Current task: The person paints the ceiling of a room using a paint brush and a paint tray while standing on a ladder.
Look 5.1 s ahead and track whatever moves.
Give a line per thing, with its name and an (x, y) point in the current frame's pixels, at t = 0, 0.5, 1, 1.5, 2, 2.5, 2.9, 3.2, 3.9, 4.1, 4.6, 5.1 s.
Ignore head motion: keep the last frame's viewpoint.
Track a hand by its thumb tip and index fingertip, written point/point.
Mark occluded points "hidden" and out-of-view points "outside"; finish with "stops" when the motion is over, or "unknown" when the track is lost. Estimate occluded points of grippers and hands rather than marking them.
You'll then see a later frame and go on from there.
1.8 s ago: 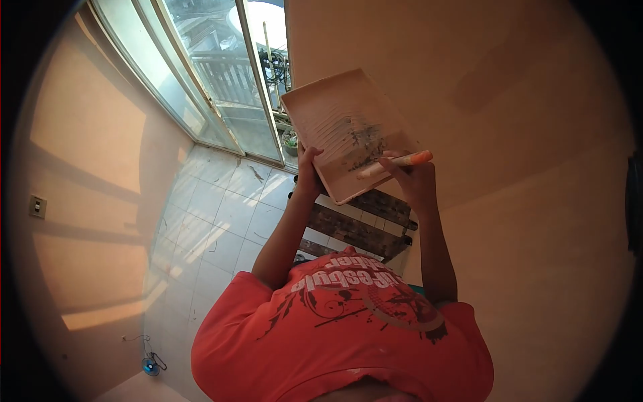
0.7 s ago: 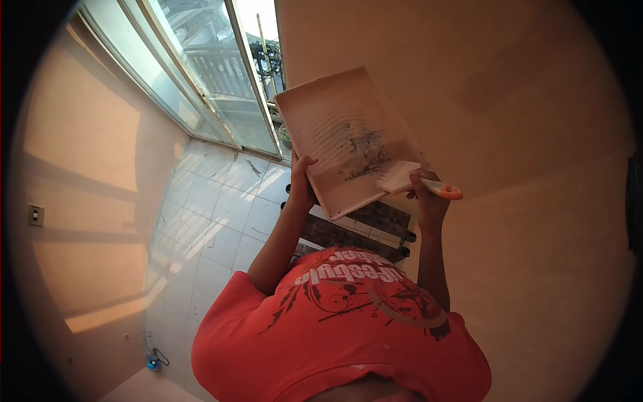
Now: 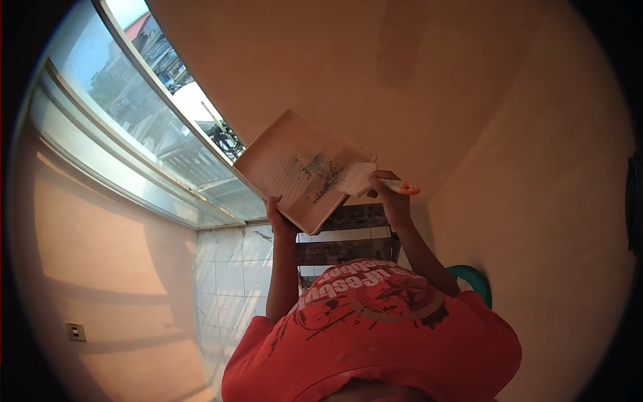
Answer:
paint brush with orange-tipped handle: (372, 183) (420, 125) (404, 110) (400, 100) (406, 89) (402, 88) (395, 101) (392, 101) (397, 115) (406, 93) (402, 130) (417, 171)
left hand: (279, 198)/(278, 182) (279, 197)/(282, 182) (280, 193)/(282, 181) (279, 194)/(280, 191) (277, 194)/(277, 192) (279, 193)/(277, 192) (277, 197)/(277, 195) (273, 198)/(274, 196) (275, 197)/(276, 193) (276, 196)/(277, 192) (280, 195)/(280, 189) (279, 199)/(281, 187)
right hand: (376, 179)/(373, 177) (426, 127)/(419, 118) (406, 108)/(402, 106) (397, 104)/(398, 98) (404, 89)/(404, 84) (400, 87)/(399, 83) (393, 100)/(392, 96) (390, 105)/(389, 100) (396, 117)/(394, 114) (405, 91)/(402, 87) (402, 125)/(398, 126) (419, 168)/(416, 165)

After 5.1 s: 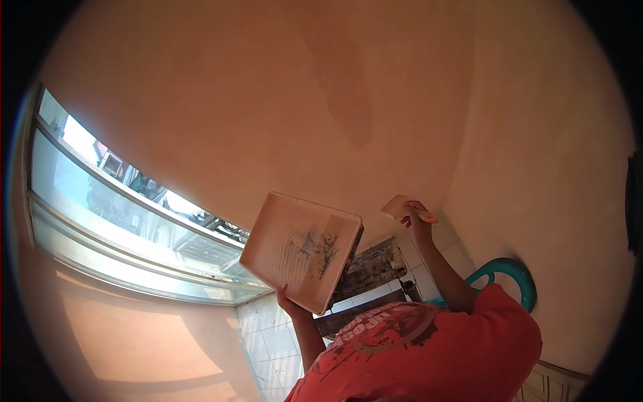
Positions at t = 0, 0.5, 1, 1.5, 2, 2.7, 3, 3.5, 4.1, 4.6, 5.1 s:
peach-coated paint tray: (301, 250) (303, 255) (299, 257) (299, 254) (300, 254) (301, 251) (300, 250) (304, 247) (313, 243) (319, 250) (307, 249)
paint brush with orange-tipped handle: (407, 211) (389, 249) (388, 250) (375, 252) (373, 252) (366, 249) (366, 249) (376, 241) (394, 228) (337, 249) (304, 265)
left hand: (285, 287)/(285, 272) (286, 291)/(288, 271) (287, 294)/(288, 272) (285, 290)/(287, 269) (285, 287)/(287, 268) (284, 283)/(288, 264) (284, 279)/(290, 261) (277, 273)/(287, 259) (280, 264)/(293, 255) (287, 261)/(291, 248) (282, 266)/(285, 253)
right hand: (408, 207)/(404, 206) (382, 256)/(382, 251) (379, 257)/(383, 250) (363, 260)/(371, 253) (361, 259)/(370, 255) (357, 258)/(364, 248) (357, 256)/(361, 244) (368, 247)/(374, 241) (382, 223)/(380, 223) (334, 246)/(330, 232) (304, 271)/(296, 255)

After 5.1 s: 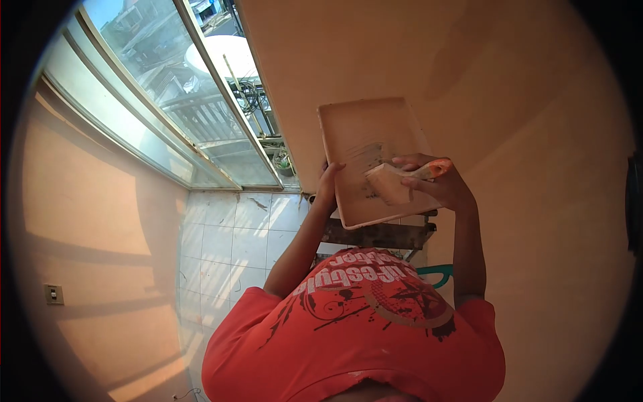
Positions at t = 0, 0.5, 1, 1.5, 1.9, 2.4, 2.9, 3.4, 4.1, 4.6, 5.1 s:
peach-coated paint tray: (377, 163) (376, 157) (375, 160) (378, 162) (377, 162) (381, 161) (382, 163) (385, 166) (384, 164) (366, 168) (353, 174)
paint brush with orange-tipped handle: (406, 177) (377, 179) (392, 179) (386, 184) (394, 182) (393, 158) (465, 126) (488, 174) (493, 163) (457, 137) (439, 138)
left hand: (341, 164)/(343, 154) (343, 166)/(340, 153) (342, 167)/(341, 153) (341, 169)/(341, 153) (340, 170)/(340, 152) (340, 172)/(342, 155) (340, 173)/(341, 156) (341, 172)/(346, 157) (346, 171)/(348, 161) (341, 182)/(342, 172) (333, 183)/(330, 175)
right hand: (405, 183)/(399, 162) (380, 186)/(378, 177) (389, 185)/(385, 177) (385, 190)/(384, 186) (398, 185)/(392, 180) (400, 160)/(394, 155) (482, 124)/(470, 119) (513, 178)/(501, 165) (500, 161)/(492, 156) (454, 136)/(453, 132) (436, 138)/(439, 135)

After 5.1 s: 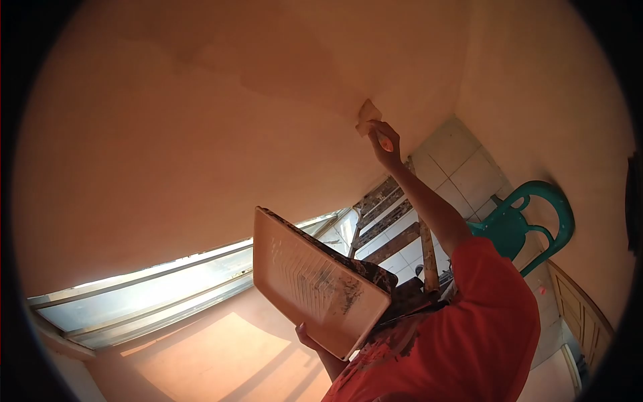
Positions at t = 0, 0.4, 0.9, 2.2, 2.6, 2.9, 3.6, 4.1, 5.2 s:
peach-coated paint tray: (320, 282) (320, 283) (320, 284) (321, 281) (318, 279) (320, 273) (324, 304) (493, 259) (327, 285)
paint brush with orange-tipped handle: (374, 125) (352, 94) (365, 100) (407, 172) (441, 184) (374, 260) (366, 287) (552, 283) (391, 292)
left hand: (300, 327)/(303, 304) (300, 327)/(303, 303) (301, 328)/(303, 305) (300, 328)/(302, 308) (302, 328)/(302, 301) (292, 315)/(292, 289) (287, 323)/(296, 297) (377, 345)/(348, 324) (352, 343)/(314, 339)
right hand: (370, 130)/(369, 123) (353, 101)/(346, 89) (359, 102)/(356, 93) (403, 168)/(402, 166) (443, 178)/(439, 172) (382, 270)/(367, 244) (352, 298)/(342, 261) (558, 293)/(545, 249) (381, 297)/(373, 273)

